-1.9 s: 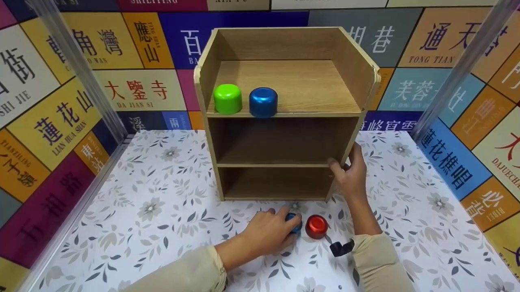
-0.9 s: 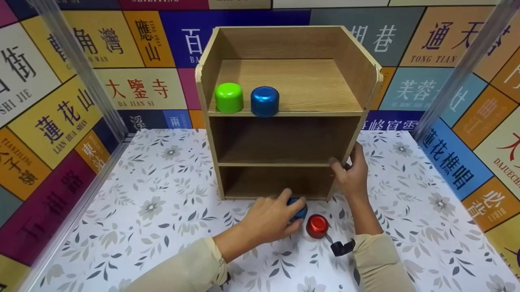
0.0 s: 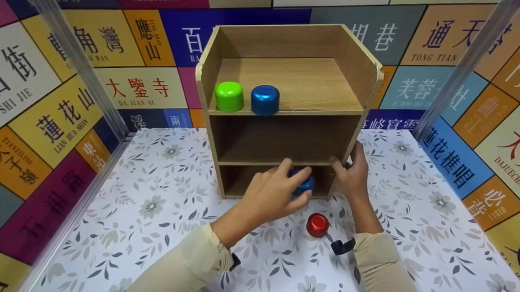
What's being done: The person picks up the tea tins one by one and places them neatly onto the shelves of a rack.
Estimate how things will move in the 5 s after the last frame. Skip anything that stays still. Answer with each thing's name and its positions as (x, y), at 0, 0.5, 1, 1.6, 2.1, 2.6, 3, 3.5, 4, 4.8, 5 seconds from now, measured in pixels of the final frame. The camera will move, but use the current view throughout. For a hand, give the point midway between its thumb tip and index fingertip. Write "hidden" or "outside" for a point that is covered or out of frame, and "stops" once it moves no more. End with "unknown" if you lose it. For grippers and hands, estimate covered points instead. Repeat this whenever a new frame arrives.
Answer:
blue metallic tea tin: (301, 182) (305, 171) (305, 160) (307, 143) (309, 126) (309, 116) (307, 111) (308, 107) (306, 105) (309, 101) (309, 100)
left hand: (315, 178) (317, 166) (318, 154) (320, 135) (323, 117) (323, 107) (323, 103) (324, 98) (322, 96) stops

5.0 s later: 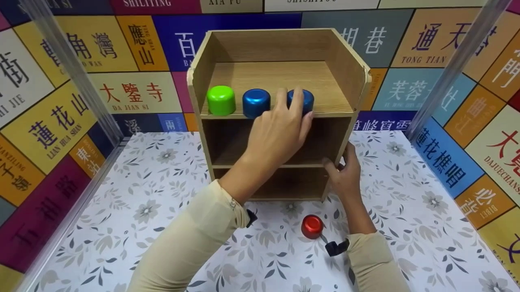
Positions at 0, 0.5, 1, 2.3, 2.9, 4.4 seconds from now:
left hand: (311, 98) (312, 95) (310, 111) (320, 218) (324, 224) (322, 226)

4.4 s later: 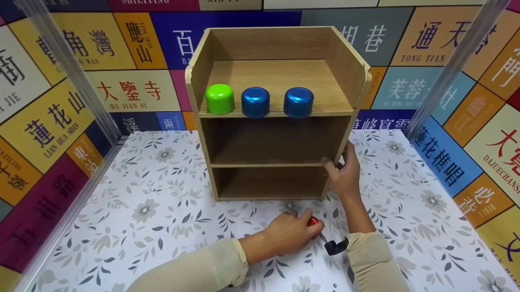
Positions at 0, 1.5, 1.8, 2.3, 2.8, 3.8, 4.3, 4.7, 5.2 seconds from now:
red metallic tea tin: (311, 226) (311, 218) (313, 208) (315, 200) (317, 186) (319, 160) (324, 151) (328, 143) (332, 135)
left hand: (321, 225) (321, 220) (323, 210) (326, 198) (329, 185) (332, 157) (336, 149) (341, 142) (347, 134)

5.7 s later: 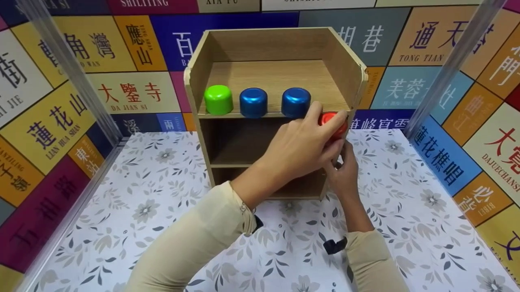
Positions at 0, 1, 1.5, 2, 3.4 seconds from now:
red metallic tea tin: (333, 126) (331, 110) (331, 107) (331, 104) (332, 100)
left hand: (348, 123) (347, 107) (346, 103) (343, 101) (345, 94)

